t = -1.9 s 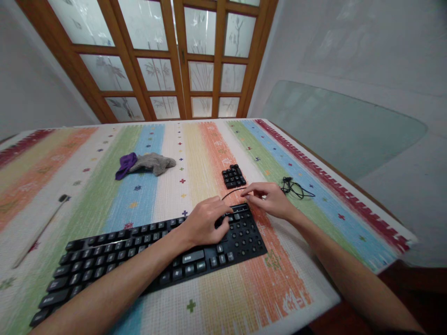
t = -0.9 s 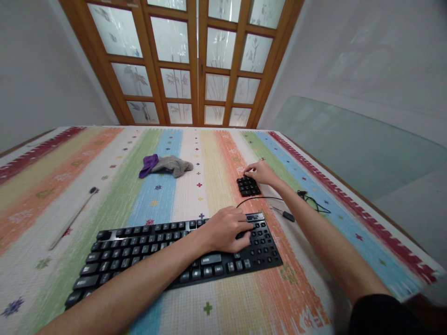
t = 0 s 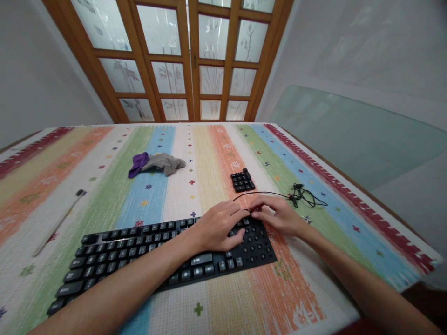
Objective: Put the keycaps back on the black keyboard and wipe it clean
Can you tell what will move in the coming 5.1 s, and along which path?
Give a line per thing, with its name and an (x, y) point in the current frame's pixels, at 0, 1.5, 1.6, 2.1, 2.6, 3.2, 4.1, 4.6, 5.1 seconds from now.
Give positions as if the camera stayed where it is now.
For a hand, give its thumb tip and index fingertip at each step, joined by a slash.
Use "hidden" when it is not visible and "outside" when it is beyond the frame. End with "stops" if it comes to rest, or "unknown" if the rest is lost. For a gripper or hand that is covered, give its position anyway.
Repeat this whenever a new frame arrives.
left hand: (244, 231)/(251, 218) (247, 233)/(254, 223) (247, 233)/(254, 223) (246, 233)/(255, 223) (247, 234)/(255, 224) (248, 236)/(254, 223) (242, 218)/(249, 202) (246, 234)/(255, 226) (247, 237)/(257, 226)
right hand: (252, 212)/(250, 210) (254, 222)/(249, 216) (254, 222)/(249, 216) (255, 222)/(250, 217) (256, 223)/(251, 218) (257, 221)/(253, 221) (259, 212)/(256, 213) (258, 184)/(256, 185) (245, 168)/(244, 170)

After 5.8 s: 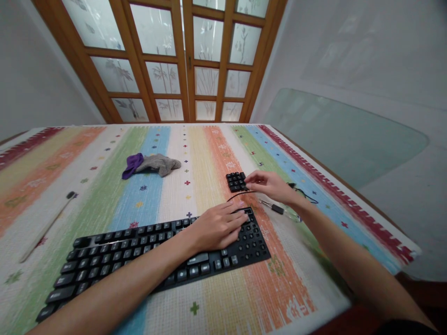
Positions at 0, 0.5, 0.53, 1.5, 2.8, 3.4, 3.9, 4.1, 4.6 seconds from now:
black keycap 2: (247, 183) (242, 212) (242, 213) (254, 215) (256, 216) (256, 216) hidden hidden hidden
left hand: (240, 229)/(250, 220) (244, 222)/(241, 213) (244, 221)/(241, 214) (249, 245)/(255, 217) (249, 248)/(256, 219) (250, 251)/(255, 220) (250, 247)/(253, 220) (249, 247)/(253, 221) (247, 233)/(245, 224)
right hand: (246, 185)/(245, 183) (243, 216)/(242, 212) (243, 216)/(242, 212) (255, 219)/(251, 215) (255, 220)/(252, 221) (254, 220)/(254, 224) (255, 194)/(249, 193) (250, 184)/(246, 181) (227, 175)/(225, 179)

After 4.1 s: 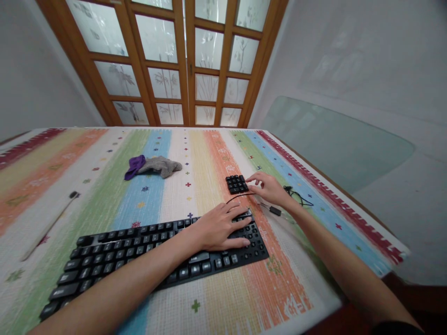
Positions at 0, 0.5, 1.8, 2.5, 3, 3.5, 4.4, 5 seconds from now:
black keycap 3: (228, 178) (227, 178) (235, 219) (236, 224) (236, 225) (237, 227) stops
left hand: (248, 246)/(252, 222) (246, 233)/(244, 224) (226, 214)/(234, 210) (229, 221)/(238, 218) (229, 228)/(239, 220) (231, 234)/(240, 233) (236, 236)/(237, 237) (237, 239)/(237, 237)
right hand: (249, 186)/(245, 184) (227, 178)/(225, 181) (241, 222)/(237, 223) (242, 231)/(239, 235) (242, 231)/(239, 236) (241, 230)/(239, 234) stops

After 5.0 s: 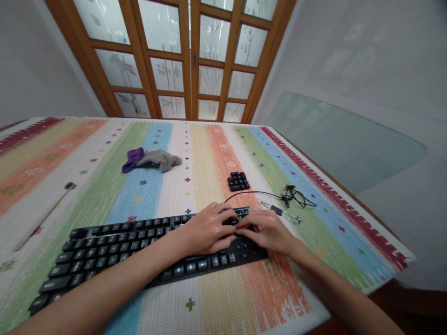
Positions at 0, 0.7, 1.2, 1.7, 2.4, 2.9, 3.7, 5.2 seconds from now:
black keycap 4: (233, 174) (233, 174) (232, 173) (236, 186) (243, 225) (242, 225) (242, 225) hidden
left hand: (235, 238)/(236, 235) (234, 246)/(241, 232) (235, 246)/(241, 236) (233, 243)/(241, 233) (235, 243)/(242, 233) (235, 243)/(242, 232) (239, 248)/(242, 232) (239, 249)/(246, 230)
right hand: (238, 229)/(237, 232) (236, 176)/(234, 177) (233, 172)/(231, 175) (237, 187)/(237, 186) (247, 232)/(243, 233) (247, 230)/(242, 232) (246, 228)/(247, 233) (239, 173)/(236, 175)

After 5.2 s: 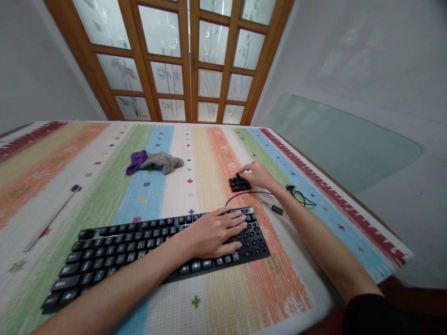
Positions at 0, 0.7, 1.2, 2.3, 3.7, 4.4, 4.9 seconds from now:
black keycap 5: (238, 174) (240, 172) (252, 216) (251, 223) hidden (250, 225) (250, 225)
left hand: (242, 247)/(249, 229) (243, 251)/(248, 229) (241, 240)/(247, 230) (244, 256)/(251, 228) (243, 246)/(247, 233) (244, 251)/(254, 229) (237, 227)/(241, 221)
right hand: (240, 174)/(237, 176) (241, 172)/(241, 171) (254, 220)/(256, 217) (257, 225)/(252, 230) (253, 237)/(245, 233) (257, 213)/(256, 216) (254, 208)/(254, 210)

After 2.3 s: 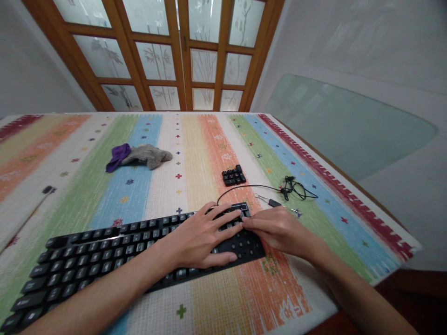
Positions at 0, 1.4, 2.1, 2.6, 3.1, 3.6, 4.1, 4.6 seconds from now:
left hand: (235, 260)/(243, 227) (234, 248)/(240, 233) (236, 254)/(247, 229) (227, 228)/(233, 220) (215, 217)/(229, 214) (217, 221)/(232, 217) stops
right hand: (250, 225)/(244, 230) (246, 238)/(238, 232) (251, 210)/(250, 214) (248, 205)/(248, 207) (252, 201)/(247, 204) (247, 221)/(242, 215) (246, 218)/(242, 208) (241, 164)/(241, 164)

